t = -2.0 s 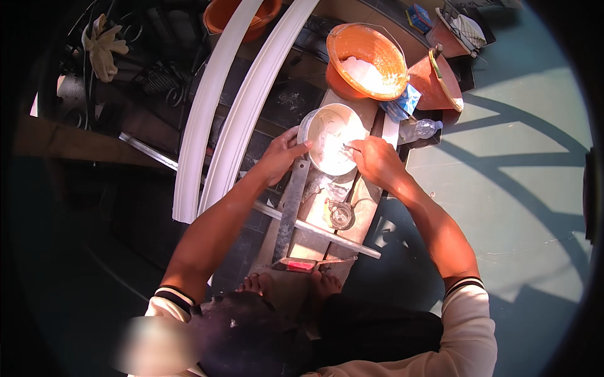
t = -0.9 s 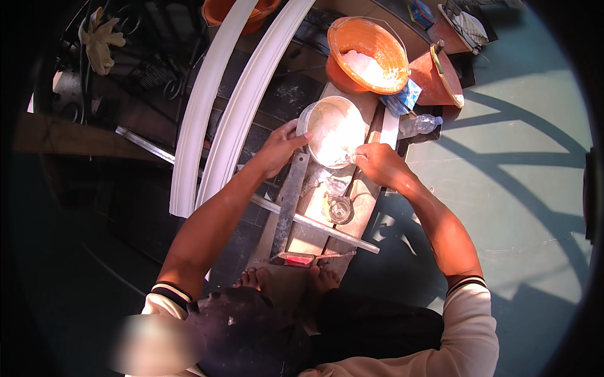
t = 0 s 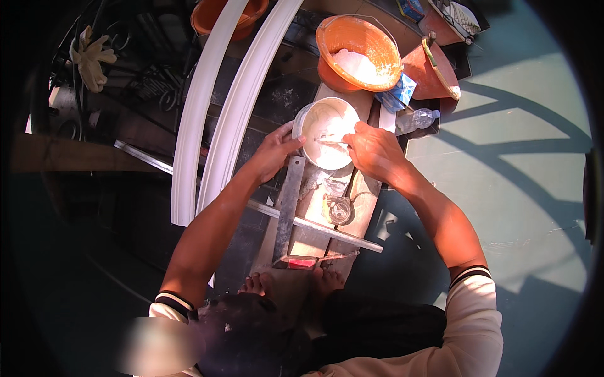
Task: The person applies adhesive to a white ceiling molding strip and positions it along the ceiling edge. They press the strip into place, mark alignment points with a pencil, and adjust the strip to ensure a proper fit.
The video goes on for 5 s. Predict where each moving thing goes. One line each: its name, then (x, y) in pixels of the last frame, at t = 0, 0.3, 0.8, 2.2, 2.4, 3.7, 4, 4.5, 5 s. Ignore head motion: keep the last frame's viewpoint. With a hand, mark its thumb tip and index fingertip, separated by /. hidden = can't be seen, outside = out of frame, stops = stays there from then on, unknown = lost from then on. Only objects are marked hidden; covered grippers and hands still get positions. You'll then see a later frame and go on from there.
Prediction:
metal putty knife: (338, 142) (328, 145) (343, 135) (352, 137) (333, 145) (349, 138) (358, 143) (355, 144) hidden
white ceiling molding strip: (198, 99) (198, 99) (198, 99) (198, 99) (198, 99) (198, 99) (198, 99) (198, 99) (191, 113)
left hand: (306, 138)/(305, 126) (301, 139)/(301, 127) (311, 138)/(309, 125) (310, 140)/(307, 128) (307, 137)/(304, 125) (313, 133)/(311, 130) (299, 128)/(287, 121) (139, 147)/(142, 144) (177, 190)/(172, 180)
right hand: (353, 146)/(352, 142) (338, 159)/(339, 154) (356, 143)/(352, 138) (358, 141)/(358, 140) (350, 149)/(347, 145) (369, 148)/(362, 138) (369, 160)/(364, 146) (367, 157)/(371, 150) (328, 181)/(320, 170)

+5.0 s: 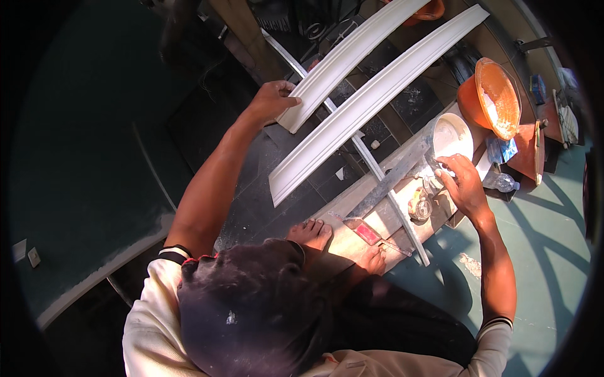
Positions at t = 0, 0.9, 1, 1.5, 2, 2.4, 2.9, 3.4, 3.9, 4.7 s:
white ceiling molding strip: (366, 103) (381, 86) (382, 84) (392, 68) (398, 69) (413, 88) (212, 272) hidden hidden hidden
white ceiling molding strip: (351, 50) (360, 26) stops
left hand: (300, 100)/(296, 91) (299, 132)/(289, 132) (334, 128)/(328, 108) (390, 89)/(371, 77) (387, 100)/(380, 92) (294, 159)/(308, 135) unknown
right hand: (442, 174)/(441, 162) (434, 172)/(433, 162) (431, 161)/(429, 148) (435, 164)/(432, 150) (456, 36)/(457, 56) (473, 32)/(469, 48) unknown

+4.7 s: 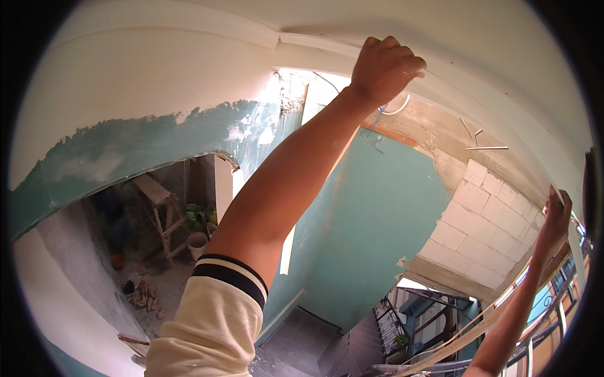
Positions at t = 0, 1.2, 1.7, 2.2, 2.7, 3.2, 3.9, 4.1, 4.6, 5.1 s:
white ceiling molding strip: (477, 102) (519, 115) (486, 86) (477, 79) (479, 87) (479, 85) (460, 76) (462, 79) (463, 67) (461, 68)
left hand: (418, 75)/(417, 68) (387, 46)/(390, 37) (393, 46)/(393, 35) (412, 53)/(401, 38) (395, 52)/(329, 31) (402, 51)/(334, 27) (411, 61)/(350, 49) (410, 60)/(356, 51) (407, 48)/(352, 39) (401, 40)/(355, 40)
right hand: (552, 204)/(553, 188) (554, 139)/(566, 145) (536, 123)/(546, 122) (547, 126)/(554, 126) (533, 123)/(546, 126) (528, 120)/(551, 132) (535, 123)/(559, 136) (537, 124)/(563, 136) stops

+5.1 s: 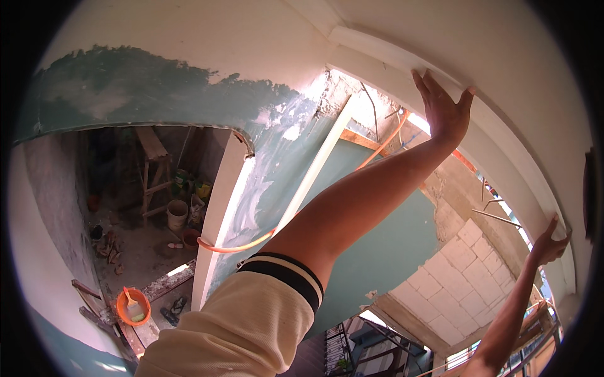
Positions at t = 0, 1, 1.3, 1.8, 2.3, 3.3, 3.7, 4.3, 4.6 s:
white ceiling molding strip: (510, 139) (511, 140) (511, 140) (514, 149) (530, 171) (524, 146) (526, 149) (527, 160) (538, 161)
left hand: (471, 91)/(427, 71) (463, 92)/(412, 70) (463, 90)/(408, 59) (463, 91)/(407, 64) (455, 79)/(407, 60) (470, 89)/(419, 61) (473, 87)/(421, 63) (464, 77)/(429, 61) (460, 75)/(421, 61)
right hand: (555, 214)/(569, 231) (559, 219)/(571, 249) (558, 219)/(565, 240) (554, 232)/(569, 221) (569, 231)/(571, 249) unknown

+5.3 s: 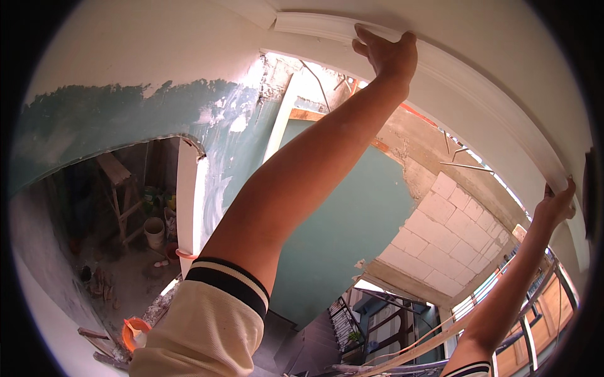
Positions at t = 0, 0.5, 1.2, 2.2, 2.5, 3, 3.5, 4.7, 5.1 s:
white ceiling molding strip: (483, 91) (478, 92) (479, 103) (476, 102) (468, 98) (462, 88) (454, 84) (432, 72) (435, 78)
left hand: (411, 43)/(358, 31) (403, 41)/(353, 31) (394, 43)/(348, 31) (396, 37)/(352, 26) (391, 36)/(350, 21) (404, 63)/(355, 31) (402, 69)/(356, 33) (354, 80)/(354, 61) (182, 38)/(181, 32)
right hand: (566, 173)/(565, 200) (559, 170)/(556, 173) (541, 159)/(546, 175) (539, 156)/(542, 181) (533, 155)/(536, 180) (539, 157)/(532, 164) (539, 157)/(533, 166) (453, 98)/(459, 77) (455, 100)/(460, 76)

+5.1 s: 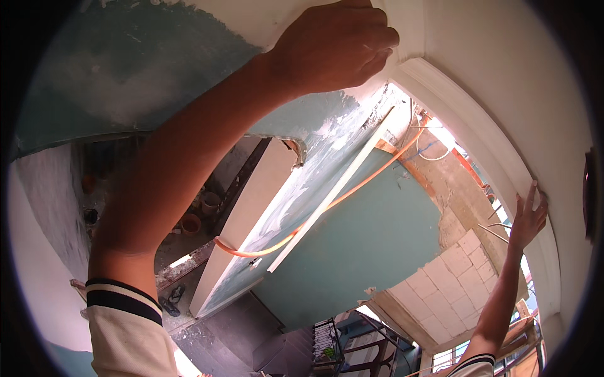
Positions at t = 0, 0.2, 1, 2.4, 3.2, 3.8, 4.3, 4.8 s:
left hand: (378, 52)/(379, 44) (361, 36)/(360, 29) (359, 48)/(361, 36) (359, 37)/(354, 37) (363, 42)/(356, 37) (356, 45)/(350, 44) (353, 45)/(350, 43) (354, 40)/(349, 41)

